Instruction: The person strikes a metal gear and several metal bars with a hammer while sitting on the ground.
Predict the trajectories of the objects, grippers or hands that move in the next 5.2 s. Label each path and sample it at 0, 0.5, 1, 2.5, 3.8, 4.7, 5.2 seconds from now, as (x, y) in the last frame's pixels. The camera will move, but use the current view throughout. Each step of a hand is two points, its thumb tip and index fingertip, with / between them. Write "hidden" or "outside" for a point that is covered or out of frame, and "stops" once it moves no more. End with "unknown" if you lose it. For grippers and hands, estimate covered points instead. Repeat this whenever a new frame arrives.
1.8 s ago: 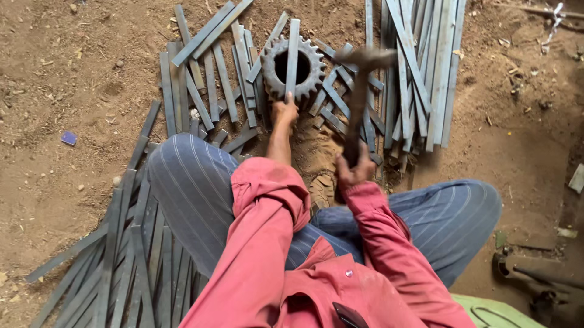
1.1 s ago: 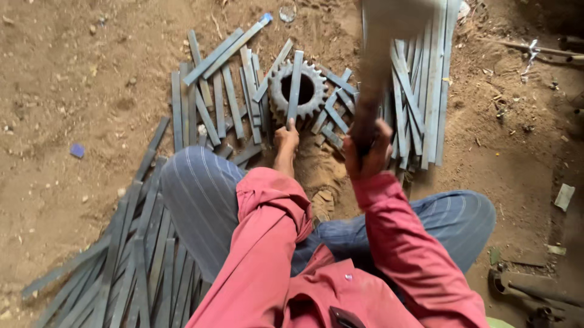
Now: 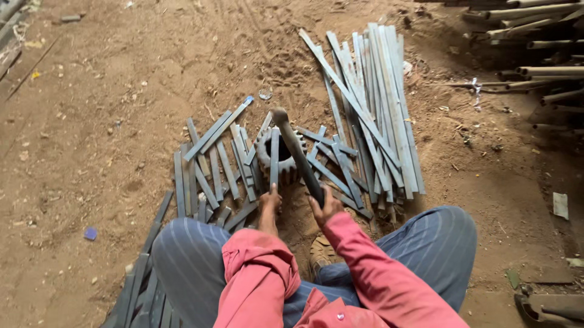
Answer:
hammer with dark handle: (299, 157) (311, 170) (309, 173) (292, 155) (307, 163) (324, 142) (309, 157)
short flat metal bar: (275, 159) (270, 137) (275, 149) (278, 152) (278, 135) (276, 151) (278, 154)
left hand: (276, 179)/(282, 195) (278, 154)/(268, 162) (281, 152)/(285, 152) (281, 174)/(287, 185) (285, 146)/(285, 150) (279, 178)/(273, 189) (283, 182)/(273, 189)
right hand: (312, 198)/(322, 187) (317, 208)/(329, 199) (315, 211)/(327, 204) (306, 199)/(312, 200) (315, 194)/(321, 200) (319, 193)/(319, 192) (317, 190)/(320, 193)

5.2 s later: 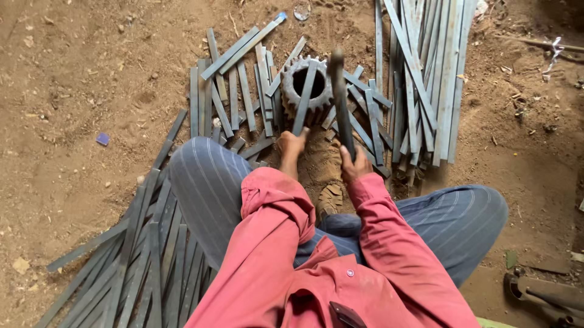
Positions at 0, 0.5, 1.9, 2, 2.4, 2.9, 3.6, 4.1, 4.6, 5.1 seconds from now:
hammer with dark handle: (342, 108) (340, 113) (361, 87) (406, 61) (337, 101) (346, 133) (338, 127) (335, 120) (334, 118) (335, 115)
short flat metal bar: (305, 98) (311, 75) (311, 91) (307, 91) (307, 85) (299, 86) outside (301, 89) (305, 74) (303, 68)
left hand: (304, 130)/(293, 137) (307, 82)/(319, 98) (299, 125)/(299, 129) (299, 133)/(298, 136) (301, 130)/(300, 134) (304, 108)/(292, 116) (261, 56)/(277, 56) (307, 101)/(302, 112) (297, 72)/(312, 93) (299, 71)/(315, 85)
right hand: (345, 147)/(346, 150) (341, 149)/(347, 156) (357, 138)/(358, 142) (377, 126)/(375, 126) (332, 140)/(335, 145) (349, 166)/(359, 165) (337, 163)/(344, 164) (333, 158)/(338, 164) stops

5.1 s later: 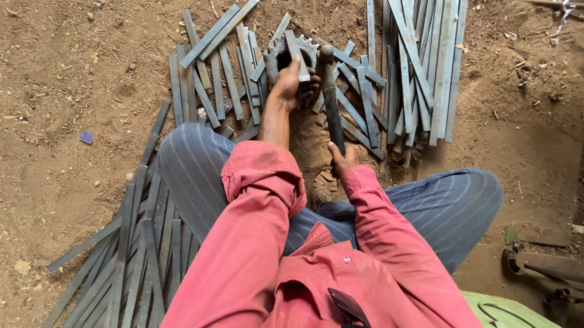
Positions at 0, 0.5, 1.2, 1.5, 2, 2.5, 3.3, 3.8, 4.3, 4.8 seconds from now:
hammer with dark handle: (331, 103) (340, 104) (341, 99) (340, 105) (387, 116) (461, 77) (336, 106) (344, 108) (325, 81) (333, 107)
short flat metal bar: (297, 56) (298, 67) (300, 54) (292, 63) (297, 71) (297, 82) (305, 60) (299, 70) (297, 79) (292, 73)
left hand: (293, 60)/(311, 73) (297, 77)/(306, 99) (295, 55)/(318, 68) (291, 83)/(303, 100) (302, 102)/(297, 120) (304, 106)/(297, 124) (302, 70)/(311, 80) (302, 100)/(312, 104) (298, 106)/(299, 119) (299, 106)/(293, 108)
right hand: (331, 143)/(335, 150) (336, 140)/(339, 148) (333, 141)/(343, 142) (336, 153)/(344, 152) (335, 145)/(346, 140) (367, 108)/(376, 95) (337, 149)/(353, 138) (335, 151)/(346, 145) (329, 129)/(341, 125) (335, 148)/(351, 144)

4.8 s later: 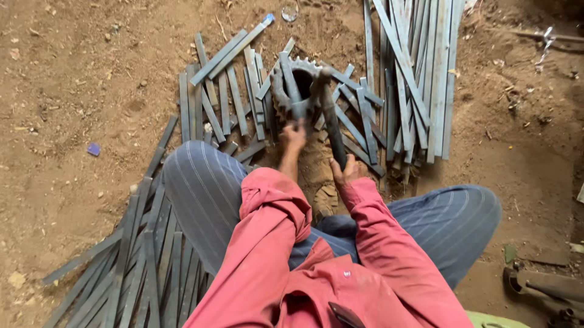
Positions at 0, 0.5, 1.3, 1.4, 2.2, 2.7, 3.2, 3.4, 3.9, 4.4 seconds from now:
hammer with dark handle: (330, 120) (366, 126) (330, 121) (332, 122) (398, 126) (407, 55) (339, 87) (342, 109) (342, 117) (344, 124)
short flat metal bar: (291, 87) (305, 100) (305, 67) (305, 68) (298, 74) (303, 87) (304, 96) (299, 87) (312, 74) (306, 82)
left hand: (297, 118)/(291, 120) (282, 109)/(263, 107) (307, 73)/(312, 79) (305, 73)/(311, 80) (290, 121)/(286, 127) (290, 130)/(285, 135) (290, 128)/(286, 134) (291, 107)/(299, 117) (314, 81)/(325, 96) (298, 113)/(298, 120)
right hand: (331, 160)/(347, 156) (352, 178)/(360, 173) (329, 161)/(340, 164) (330, 161)/(339, 165) (352, 150)/(360, 143) (366, 121)/(371, 117) (340, 143)/(346, 140) (343, 149)/(349, 147) (347, 153)/(344, 159) (338, 168)/(346, 164)

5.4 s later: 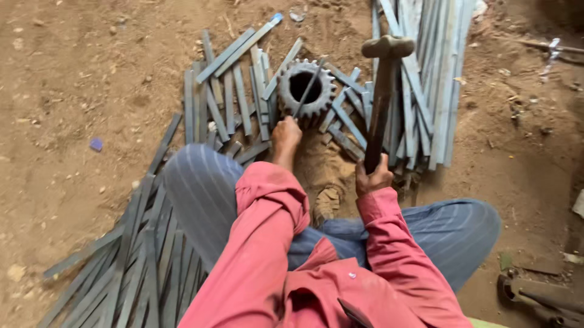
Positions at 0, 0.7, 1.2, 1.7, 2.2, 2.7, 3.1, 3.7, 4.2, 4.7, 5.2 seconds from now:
hammer with dark handle: (381, 105) (338, 133) (339, 117) (334, 134) (338, 138) (338, 127) (335, 131) (339, 129) (341, 127) (335, 129) (344, 119)
short flat metal bar: (309, 89) (310, 81) (301, 90) (299, 95) (323, 64) (309, 90) (300, 89) (311, 75) (312, 68) (309, 71) (303, 76)
left hand: (294, 125)/(291, 129) (308, 85)/(323, 95) (298, 119)/(301, 135) (302, 118)/(292, 115) (276, 75)/(298, 74) (309, 110)/(299, 109) (295, 91)/(308, 100) (309, 82)/(318, 82) (310, 74)/(319, 71) (309, 84)/(316, 81) (301, 100)/(301, 119)
right hand: (359, 166)/(372, 163) (334, 176)/(350, 161) (331, 159)/(345, 153) (333, 170)/(355, 152) (334, 169)/(351, 162) (332, 167)/(344, 167) (332, 169)/(344, 167) (332, 167)/(339, 166) (335, 166)/(342, 167) (330, 164)/(342, 162) (336, 156)/(337, 161)

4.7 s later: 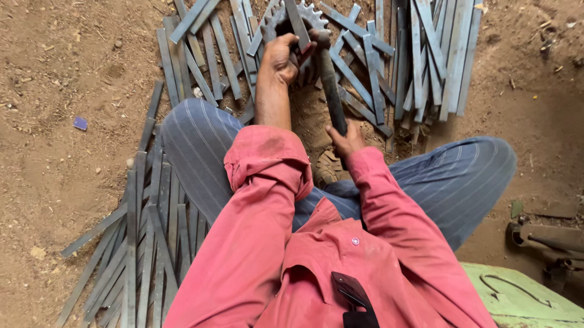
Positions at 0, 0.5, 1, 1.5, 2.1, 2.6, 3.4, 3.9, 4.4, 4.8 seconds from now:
hammer with dark handle: (329, 87) (337, 73) (313, 57) (347, 25) (335, 70) (339, 74) (327, 43) (335, 81) (332, 86) (330, 90)
short flat metal bar: (297, 23) (292, 30) (294, 50) (296, 44) (307, 56) (303, 29) (297, 47) outside (359, 34) (359, 34)
short flat metal bar: (225, 56) (225, 56) (225, 56) (225, 56) (225, 56) (225, 56) (225, 56) (225, 56) (225, 56) (249, 12)
left hand: (297, 37)/(304, 33) (293, 59)/(295, 80) (295, 73)/(297, 93) (304, 77)/(301, 87) (296, 55)/(309, 78) (293, 23)/(322, 36) (295, 72)/(306, 93) (339, 36)/(345, 58) (249, 90)/(236, 96) (253, 49)/(243, 60)
right hand: (327, 126)/(340, 122) (331, 116)/(333, 122) (326, 87)/(324, 100) (347, 87)/(339, 80) (344, 107)/(348, 115) (346, 104)/(337, 116) (335, 88)/(335, 97) (337, 111)/(339, 120) (339, 119)/(336, 127) (335, 121)/(335, 130)

